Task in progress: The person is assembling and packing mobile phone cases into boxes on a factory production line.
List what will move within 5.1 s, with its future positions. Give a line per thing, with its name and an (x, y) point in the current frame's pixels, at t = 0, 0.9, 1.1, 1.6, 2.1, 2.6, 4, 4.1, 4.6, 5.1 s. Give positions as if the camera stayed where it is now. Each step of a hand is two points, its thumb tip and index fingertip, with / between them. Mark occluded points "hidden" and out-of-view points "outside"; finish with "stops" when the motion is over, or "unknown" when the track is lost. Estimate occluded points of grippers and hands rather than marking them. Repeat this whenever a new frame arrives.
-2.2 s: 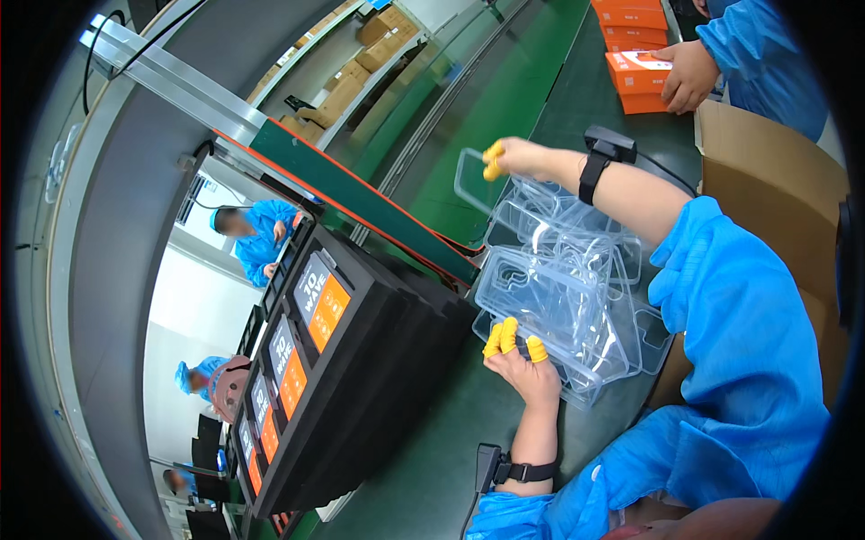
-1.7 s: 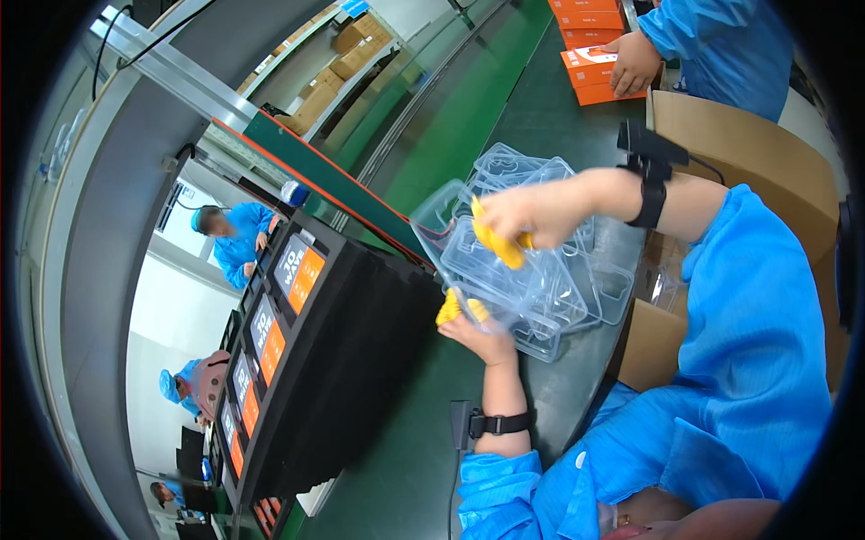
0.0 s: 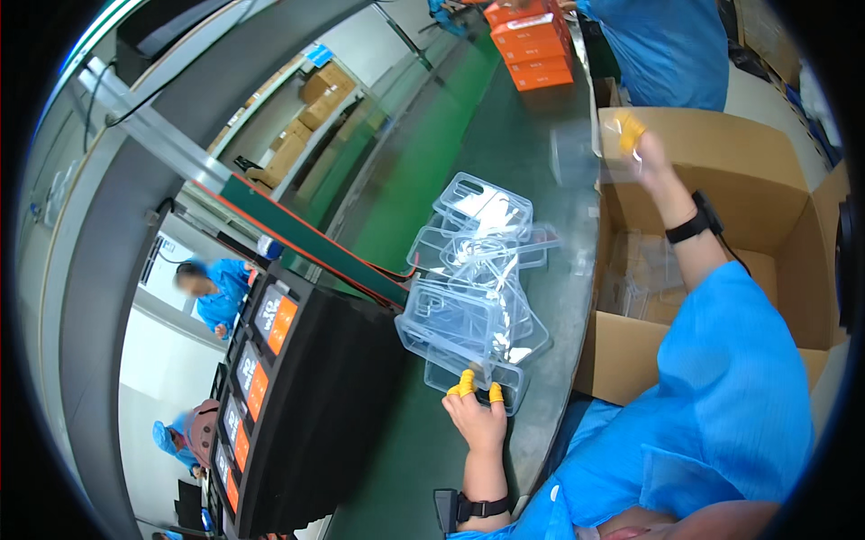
orange smartphone: hidden hidden hidden hidden (276, 530) (276, 530) outside outside (396, 526) (398, 518)
clear phone case: (473, 383) (465, 376) (463, 379) (462, 380) (458, 379) (458, 379) (458, 379) (458, 379) (453, 371) (465, 356)
clear phone case: (595, 151) (555, 178) (553, 202) hidden hidden hidden hidden hidden hidden hidden
left hand: (493, 387)/(469, 373) (491, 397)/(451, 384) (490, 395)/(454, 384) (490, 388)/(464, 378) (457, 397)/(435, 390) outside outside outside (456, 524)/(440, 539) outside
right hand: (625, 126)/(614, 123) (594, 154)/(582, 157) (554, 149)/(541, 152) (409, 204)/(413, 201) (478, 341)/(459, 297) (497, 363)/(472, 347) (430, 498)/(432, 491) (422, 490)/(424, 483) (466, 406)/(458, 391) (505, 365)/(493, 358)

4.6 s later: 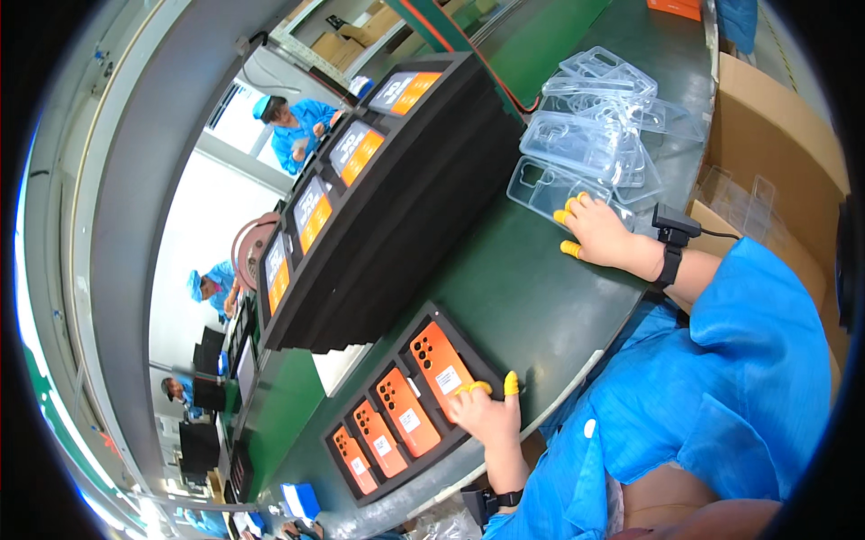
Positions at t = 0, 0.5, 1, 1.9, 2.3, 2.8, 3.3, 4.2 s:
orange smartphone: (443, 367) (444, 362) (454, 349) (584, 321) (557, 334) (539, 336) (532, 344) (521, 336)
clear phone case: (565, 197) (576, 191) (581, 315) (566, 307) (558, 332) (539, 335) (532, 343) (520, 337)
left hand: (510, 377)/(486, 393) (454, 390)/(433, 403) (456, 375)/(435, 379) (564, 368)/(525, 332) (566, 385)/(494, 352) (545, 377)/(516, 362) (522, 378)/(505, 372) (557, 367)/(547, 356)
right hand: (563, 243)/(561, 222) (607, 215)/(599, 204) (617, 325)/(608, 316) (607, 335)/(585, 324) (589, 360)/(532, 305) (552, 362)/(526, 292) (546, 350)/(526, 309) (532, 357)/(515, 323)

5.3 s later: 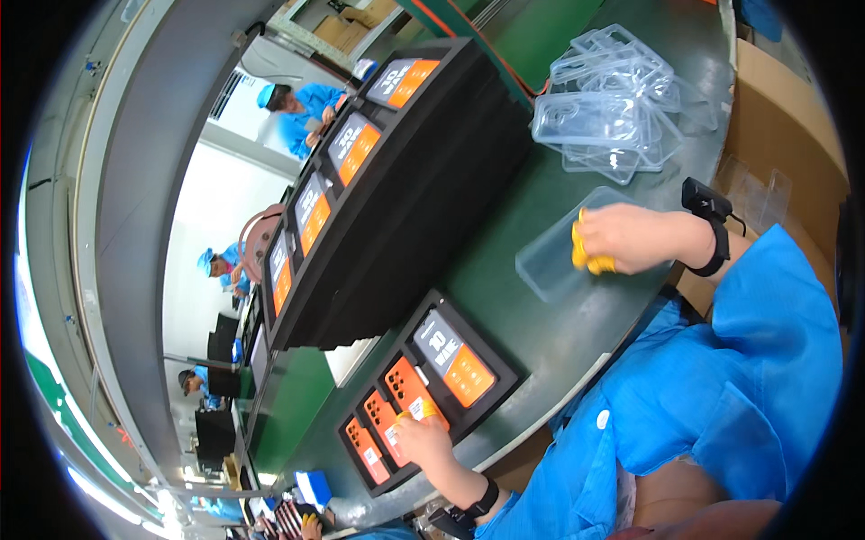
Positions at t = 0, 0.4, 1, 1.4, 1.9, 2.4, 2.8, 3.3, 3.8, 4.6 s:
orange smartphone: (415, 396) (412, 399) (399, 411) (470, 353) (605, 327) (571, 333) (553, 336) (547, 341) (516, 360) (394, 403)
clear phone case: (574, 246) (565, 314) (569, 317) (569, 317) (589, 314) (570, 333) (553, 335) (548, 339) (522, 353) (395, 402)
left hand: (429, 411)/(411, 421) (441, 417)/(417, 427) (402, 419)/(399, 410) (477, 388)/(469, 365) (587, 385)/(541, 338) (573, 387)/(511, 350) (556, 370)/(529, 356) (538, 367)/(527, 364) (580, 385)/(558, 360) (403, 437)/(416, 426)
right hand: (598, 265)/(588, 262) (578, 302)/(585, 278) (576, 279)/(573, 271) (563, 308)/(550, 268) (624, 334)/(611, 325) (602, 360)/(552, 296) (574, 364)/(553, 280) (568, 349)/(561, 301) (526, 387)/(516, 345) (548, 203)/(549, 175)

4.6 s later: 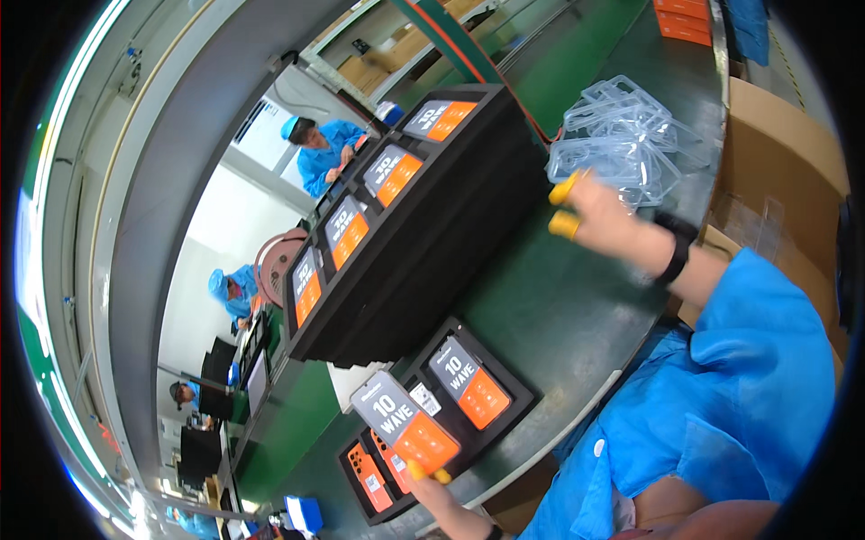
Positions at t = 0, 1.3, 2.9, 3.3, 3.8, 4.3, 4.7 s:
orange smartphone: (406, 424) hidden (430, 422) stops
orange smartphone: (393, 463) (406, 413) (672, 124) (690, 130) (611, 257) (607, 318) (593, 325)
clear phone case: (406, 424) hidden (430, 422) stops
clear phone case: hidden (594, 323) (564, 321) (566, 300) (619, 301) (607, 314) (596, 318)
left hand: (411, 461)/(424, 451) (416, 439)/(409, 425) (502, 366)/(523, 361) (496, 367)/(521, 367) (590, 388)/(551, 357) (607, 377)/(562, 357) (604, 386)/(545, 362)
right hand: (557, 231)/(558, 205) (582, 351)/(562, 319) (681, 134)/(668, 107) (712, 133)/(702, 108) (624, 268)/(620, 233) (623, 334)/(605, 318) (619, 348)/(564, 322)

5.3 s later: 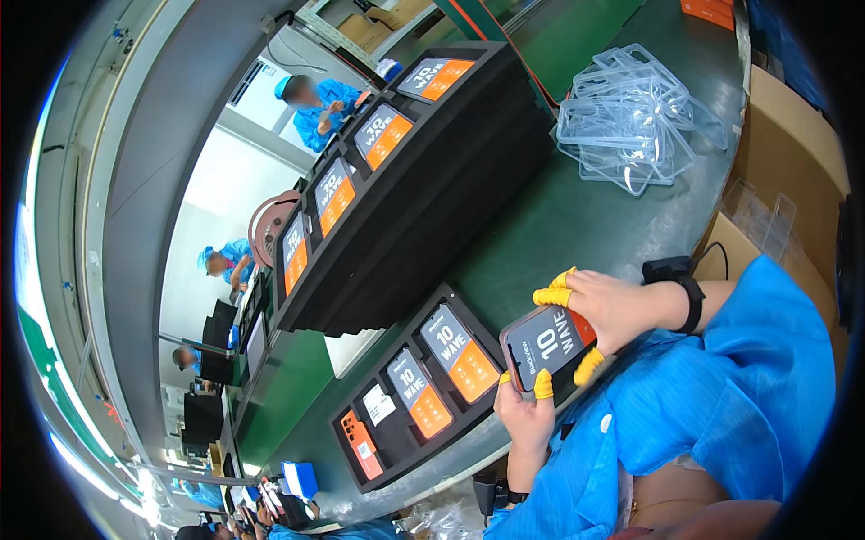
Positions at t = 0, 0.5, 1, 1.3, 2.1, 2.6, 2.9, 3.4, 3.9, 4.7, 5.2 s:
orange smartphone: (554, 340) (566, 349) (555, 352) (551, 361) (537, 326) (398, 425) (377, 429) (385, 421) stops
orange smartphone: (361, 444) (361, 444) (361, 444) (361, 444) (361, 444) (361, 444) (361, 444) (358, 439) (348, 448) (605, 306) (585, 323)
clear phone case: (554, 340) (567, 349) (552, 355) (548, 364) (536, 328) (398, 425) (377, 429) (385, 421) stops
clear phone case: hidden hidden hidden hidden hidden hidden hidden (601, 98) (592, 314) (588, 292) (580, 325)
left hand: (543, 370)/(529, 368) (540, 374)/(526, 369) (536, 370)/(518, 369) (531, 381)/(516, 382) (573, 366)/(562, 356) (389, 464)/(387, 431) (368, 443)/(376, 441) (366, 455)/(358, 468) (339, 454)/(341, 451) (587, 357)/(543, 323) (584, 378)/(514, 338)
right hand: (582, 376)/(546, 297) (574, 360)/(562, 314) (566, 368)/(564, 325) (562, 376)/(559, 336) (540, 360)/(530, 322) (542, 303)/(544, 262) (612, 159)/(615, 134) (619, 106)/(632, 96) (610, 313)/(608, 281) (625, 317)/(612, 307) (610, 354)/(566, 288)

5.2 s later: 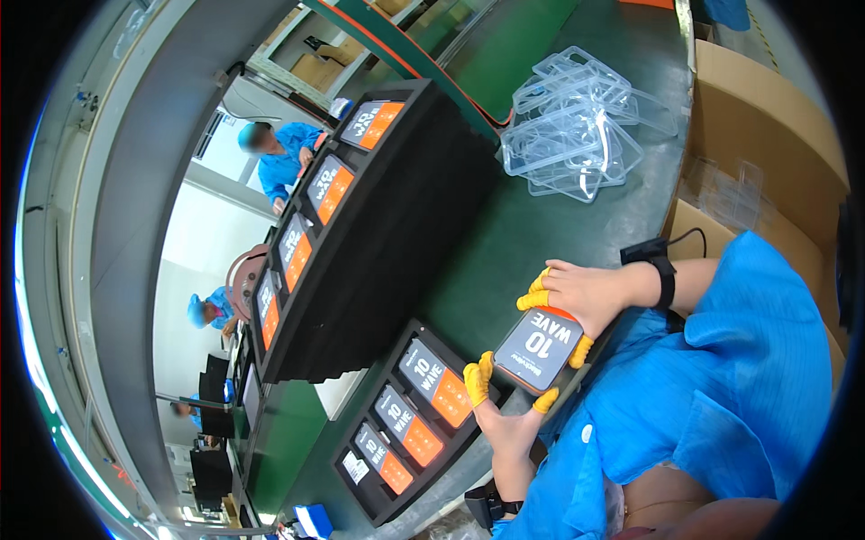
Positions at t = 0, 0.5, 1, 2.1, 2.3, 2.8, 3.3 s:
black foam phone tray: (411, 423) (411, 423) (411, 423) (411, 423) (403, 435) (450, 412) (370, 439)
orange smartphone: (437, 382) (437, 382) (437, 382) (437, 382) (433, 381) (482, 352) (408, 359)
orange smartphone: (408, 425) (408, 425) (408, 425) (408, 425) (407, 423) (458, 397) (372, 429)
orange smartphone: (383, 458) (383, 458) (383, 458) (383, 458) (393, 453) (439, 429) (351, 472)
orange smartphone: (545, 340) (548, 349) (565, 364) (343, 464) (320, 496) (361, 482) (210, 529)
clear phone case: (437, 382) (437, 382) (437, 382) (437, 382) (433, 381) (482, 352) (408, 359)
clear phone case: (408, 425) (408, 425) (408, 425) (408, 425) (407, 423) (458, 397) (372, 429)
clear phone case: (383, 458) (383, 458) (383, 458) (383, 458) (393, 453) (439, 429) (351, 472)
clear phone case: (545, 340) (525, 351) (513, 357) (400, 448) (365, 484) (387, 471) (271, 521)
left hand: (557, 390)/(480, 364) (533, 377)/(491, 362) (513, 383)/(493, 372) (398, 493)/(409, 475) (373, 508)/(387, 501) (394, 495)/(391, 501) outside/(318, 532)
right hand: (581, 362)/(525, 307) (557, 378)/(514, 300) (534, 356)/(524, 326) (415, 394)/(413, 368) (427, 374)/(435, 356) (501, 356)/(526, 326) (428, 378)/(454, 337)

